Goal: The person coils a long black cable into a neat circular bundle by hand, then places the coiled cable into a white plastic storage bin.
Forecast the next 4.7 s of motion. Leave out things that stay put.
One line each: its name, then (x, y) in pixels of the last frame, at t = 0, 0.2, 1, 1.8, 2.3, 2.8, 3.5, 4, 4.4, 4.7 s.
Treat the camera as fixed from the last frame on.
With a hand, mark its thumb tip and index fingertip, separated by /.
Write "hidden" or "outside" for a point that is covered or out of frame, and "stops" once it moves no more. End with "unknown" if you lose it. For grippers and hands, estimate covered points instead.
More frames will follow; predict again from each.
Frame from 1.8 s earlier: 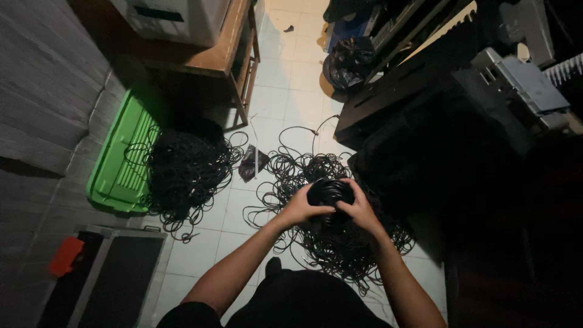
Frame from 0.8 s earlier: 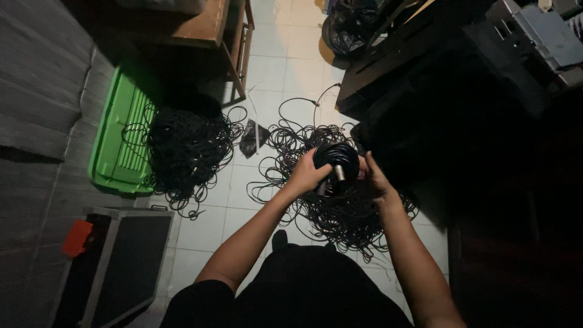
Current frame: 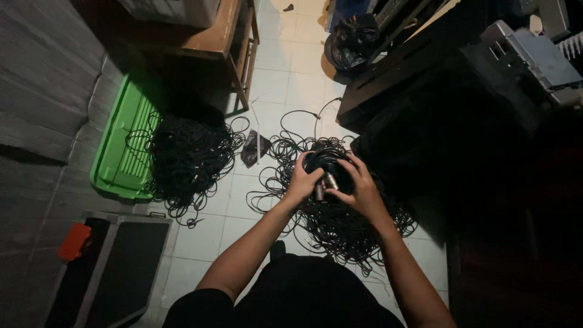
coiled black cable with silver connectors: (327, 170) (325, 168) (337, 170) (344, 200) (313, 185) (270, 137) (274, 48) outside outside outside
left hand: (321, 170)/(317, 153) (319, 167)/(310, 151) (330, 169)/(325, 153) (345, 196)/(335, 183) (306, 186)/(294, 173) (256, 127)/(249, 119) (266, 34)/(259, 31) outside outside outside
right hand: (328, 191)/(340, 160) (334, 184)/(347, 179) (361, 187)/(369, 187) (366, 194)/(355, 189) (327, 177)/(324, 172) (279, 122)/(278, 120) (282, 28)/(278, 31) outside outside outside

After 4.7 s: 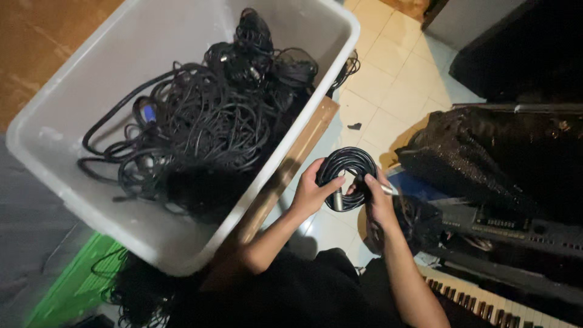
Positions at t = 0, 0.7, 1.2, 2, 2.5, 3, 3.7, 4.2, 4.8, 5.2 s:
coiled black cable with silver connectors: (347, 178) (352, 82) (286, 44) (289, 77) (289, 77) hidden hidden hidden hidden hidden
left hand: (342, 179)/(339, 164) (365, 71)/(345, 56) (277, 27)/(270, 27) (290, 53)/(277, 35) (336, 163)/(319, 158) outside outside outside outside outside
right hand: (368, 176)/(359, 168) (376, 60)/(355, 56) (319, 11)/(300, 12) (324, 25)/(315, 32) (323, 111)/(322, 121) (263, 275)/(269, 272) outside outside outside outside

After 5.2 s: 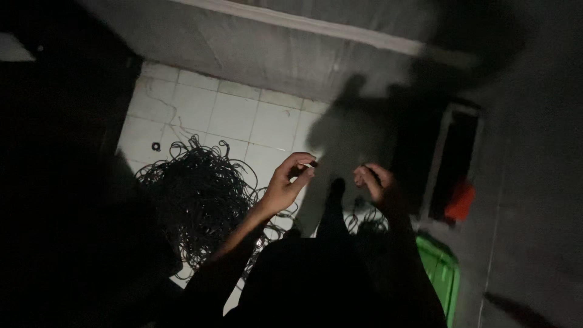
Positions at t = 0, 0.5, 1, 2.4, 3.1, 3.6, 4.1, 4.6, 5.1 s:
long black cable: hidden hidden hidden hidden hidden hidden hidden (168, 184) (101, 179)
left hand: (312, 173)/(314, 160) (291, 113)/(288, 103) (175, 92)/(171, 85) (103, 176)/(103, 187) (139, 218)/(138, 223) (192, 217)/(196, 218) (204, 191)/(207, 194) (172, 180)/(176, 175) (107, 173)/(116, 157)
right hand: (365, 173)/(359, 178) (335, 77)/(333, 87) (209, 52)/(212, 63) (49, 165)/(62, 164) (100, 191)/(106, 191) (176, 199)/(177, 199) unknown

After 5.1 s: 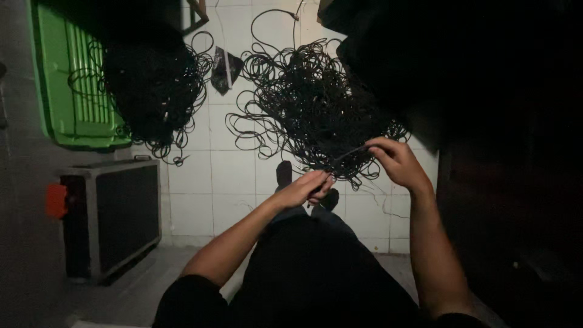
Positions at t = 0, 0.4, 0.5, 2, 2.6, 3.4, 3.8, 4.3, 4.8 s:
long black cable: (341, 160) (310, 200) (282, 178) (221, 128) (301, 173) (307, 179) (301, 175) (241, 128) (313, 182)
left hand: (324, 173)/(321, 190) (295, 171)/(301, 195) (255, 148)/(269, 164) (204, 104)/(228, 115) (293, 167)/(298, 194) (308, 161)/(311, 179) (292, 181)/(285, 200) (250, 114)/(264, 128) (317, 195)/(311, 205)
right hand: (369, 152)/(365, 150) (346, 191)/(345, 196) (344, 208)/(342, 208) (320, 206)/(318, 197) (334, 156)/(327, 158) (361, 158)/(355, 153) (318, 157)/(312, 152) (310, 193)/(308, 183) (330, 150)/(327, 150)

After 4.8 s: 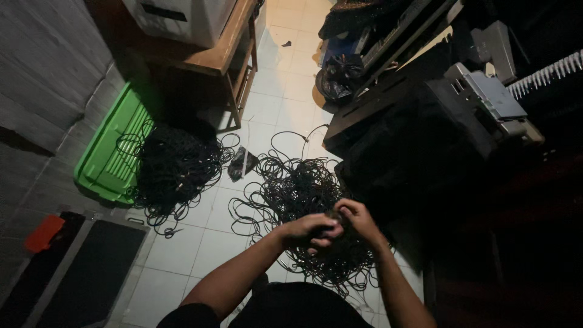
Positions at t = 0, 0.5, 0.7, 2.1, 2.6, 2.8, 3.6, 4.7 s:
long black cable: (326, 227) (272, 179) (262, 161) (254, 159) (328, 235) (315, 212) (309, 197) (252, 162)
left hand: (336, 222)/(328, 234) (275, 154)/(277, 169) (265, 144)/(271, 159) (275, 148)/(277, 158) (339, 240)/(334, 244) (321, 207)/(320, 216) (318, 192)/(311, 211) (268, 153)/(271, 162)
right hand: (339, 210)/(336, 211) (327, 223)/(322, 221) (319, 227)/(317, 226) (328, 241)/(324, 232) (353, 202)/(350, 200) (332, 214)/(330, 216) (351, 218)/(349, 211) (331, 238)/(328, 236)

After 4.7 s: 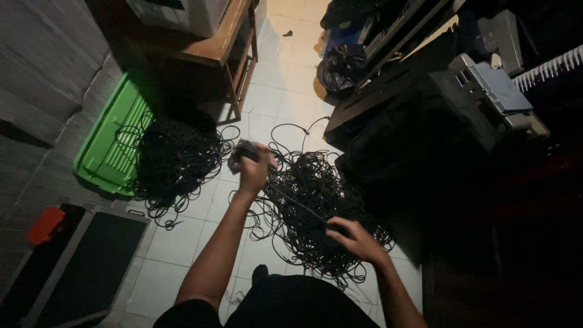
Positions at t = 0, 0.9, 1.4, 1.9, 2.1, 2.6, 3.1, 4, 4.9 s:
long black cable: (251, 157) (289, 186) (235, 160) (290, 188) (327, 232) (328, 242) (263, 172) (321, 232) (311, 222)
left hand: (267, 147)/(271, 157) (292, 179)/(292, 189) (221, 137)/(227, 149) (302, 186)/(297, 197) (338, 237)/(329, 240) (341, 241)/(336, 245) (267, 157)/(272, 163) (324, 235)/(316, 243) (322, 225)/(320, 230)
right hand: (330, 233)/(327, 231) (328, 225)/(325, 222) (335, 237)/(334, 243) (364, 207)/(362, 205) (357, 199)/(353, 196) (351, 197)/(347, 197) (323, 234)/(323, 240) (349, 201)/(343, 201) (329, 246)/(328, 239)

